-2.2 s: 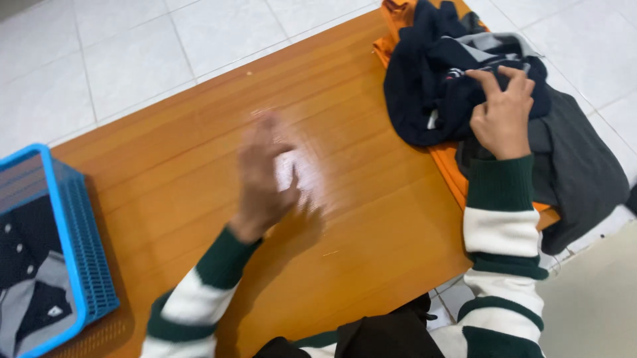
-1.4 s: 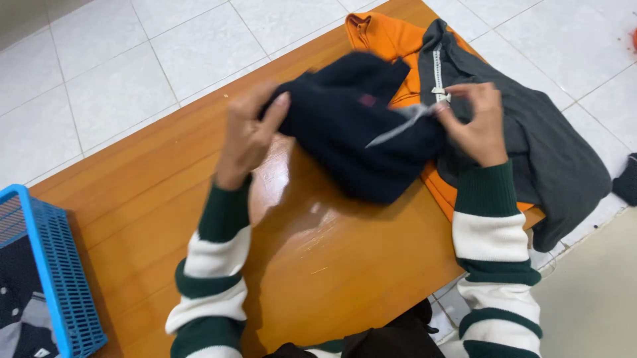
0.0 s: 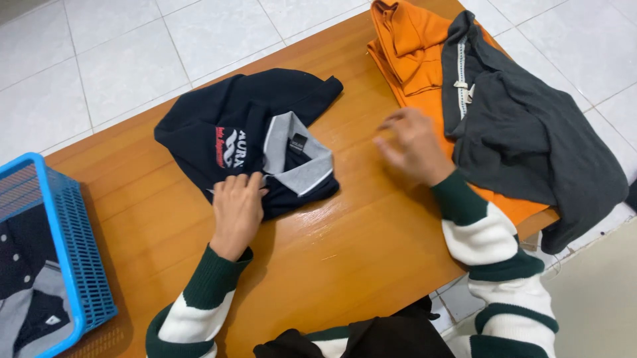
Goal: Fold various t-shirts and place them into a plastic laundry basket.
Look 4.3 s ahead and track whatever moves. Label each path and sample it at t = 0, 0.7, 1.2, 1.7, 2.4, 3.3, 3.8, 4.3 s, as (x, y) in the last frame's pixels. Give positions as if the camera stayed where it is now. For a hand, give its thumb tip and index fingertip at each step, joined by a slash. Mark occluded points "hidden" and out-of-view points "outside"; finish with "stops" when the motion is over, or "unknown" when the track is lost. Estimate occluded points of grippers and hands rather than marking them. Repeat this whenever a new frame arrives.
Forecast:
navy polo shirt with grey collar and CATERING print: (249, 137) (240, 177) stops
left hand: (265, 188)/(258, 186) (252, 229)/(252, 229) (255, 226)/(257, 231) (256, 224)/(260, 230) (261, 225)/(261, 229) (263, 226)/(262, 227) (254, 223)/(250, 221) (230, 220)/(225, 225)
right hand: (380, 144)/(384, 130) (265, 243)/(254, 234) (268, 239)/(262, 230) (269, 240)/(264, 230) (272, 231)/(269, 227) (274, 239)/(270, 227) (279, 218)/(270, 212) (278, 213)/(276, 200)

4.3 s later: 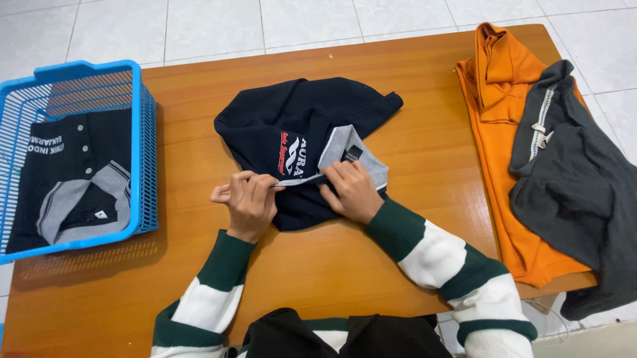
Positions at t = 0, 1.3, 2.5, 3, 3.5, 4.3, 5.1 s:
navy polo shirt with grey collar and CATERING print: (301, 143) (336, 130) (327, 112) (337, 113) (334, 181) (316, 176) (320, 147)
left hand: (279, 179)/(273, 182) (213, 73)/(217, 67) (198, 133)/(194, 127) (189, 170)/(183, 162) (211, 319)/(198, 296) (255, 102)/(244, 87) (231, 58)/(216, 42)
right hand: (323, 187)/(325, 174) (434, 62)/(428, 56) (459, 164)/(442, 154) (569, 181)/(560, 172) (544, 306)/(521, 287) (383, 60)/(403, 56) (434, 14)/outside

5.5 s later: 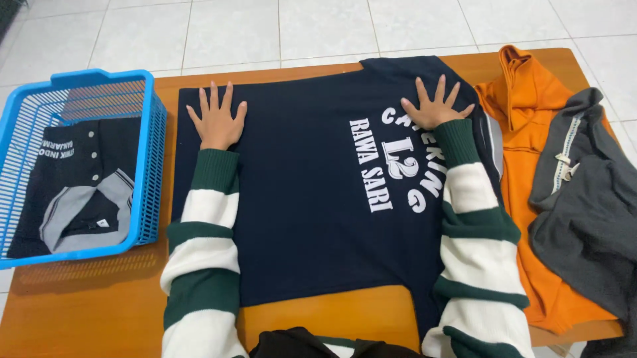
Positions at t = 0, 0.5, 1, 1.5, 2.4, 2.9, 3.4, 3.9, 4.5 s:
left hand: (245, 105)/(229, 85) (246, 97)/(221, 73) (273, 134)/(249, 105) (270, 162)/(253, 131) (301, 186)/(295, 152) stops
right hand: (402, 102)/(418, 82) (417, 95)/(423, 78) (419, 97)/(424, 79) (405, 91)/(416, 64) (347, 128)/(348, 102) (293, 168)/(293, 125) (325, 151)/(318, 123) (323, 126)/(331, 86) (293, 185)/(286, 149)

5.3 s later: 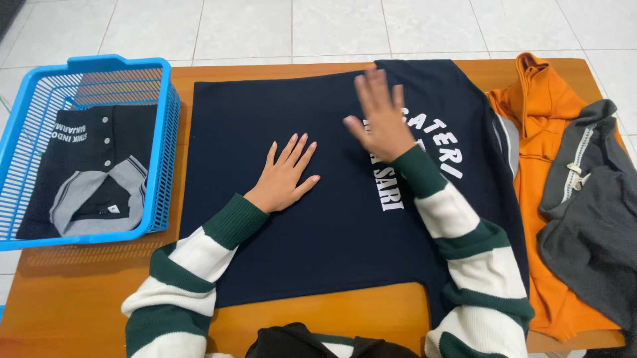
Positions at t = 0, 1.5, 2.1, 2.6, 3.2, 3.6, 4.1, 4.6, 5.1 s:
right hand: (347, 124)/(359, 80) (304, 184)/(298, 144) (395, 109)/(409, 85) (298, 191)/(291, 153) (391, 112)/(407, 88) (334, 130)/(353, 90) (335, 143)/(347, 110) (363, 107)/(388, 77) (301, 199)/(305, 151)

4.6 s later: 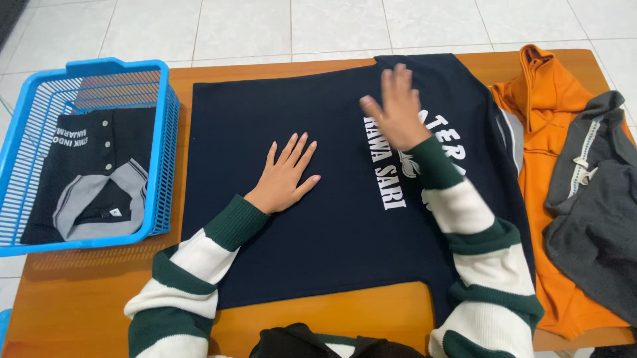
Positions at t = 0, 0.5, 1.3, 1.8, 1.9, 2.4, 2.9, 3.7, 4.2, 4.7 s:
right hand: (363, 105)/(388, 74) (303, 199)/(306, 151) (317, 164)/(331, 109) (334, 158)/(345, 118) (356, 135)/(374, 102) (347, 127)/(367, 81) (327, 168)/(327, 132) (331, 150)/(336, 106) (344, 150)/(339, 120) (419, 103)/(438, 78)

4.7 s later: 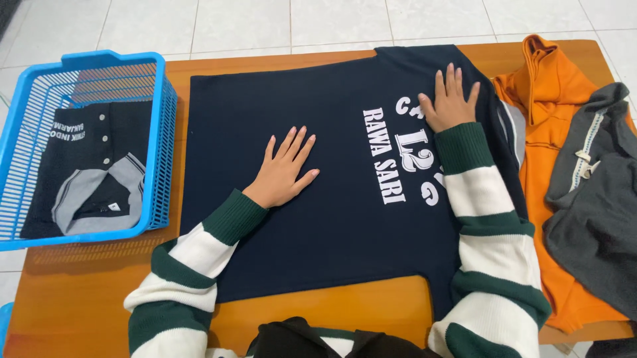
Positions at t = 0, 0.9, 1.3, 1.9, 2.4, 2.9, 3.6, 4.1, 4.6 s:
right hand: (420, 97)/(439, 71) (370, 123)/(368, 97) (376, 109)/(395, 73) (314, 188)/(305, 146) (399, 105)/(423, 76) (306, 198)/(307, 145) (392, 106)/(422, 73) (309, 187)/(319, 131) (356, 130)/(384, 88)

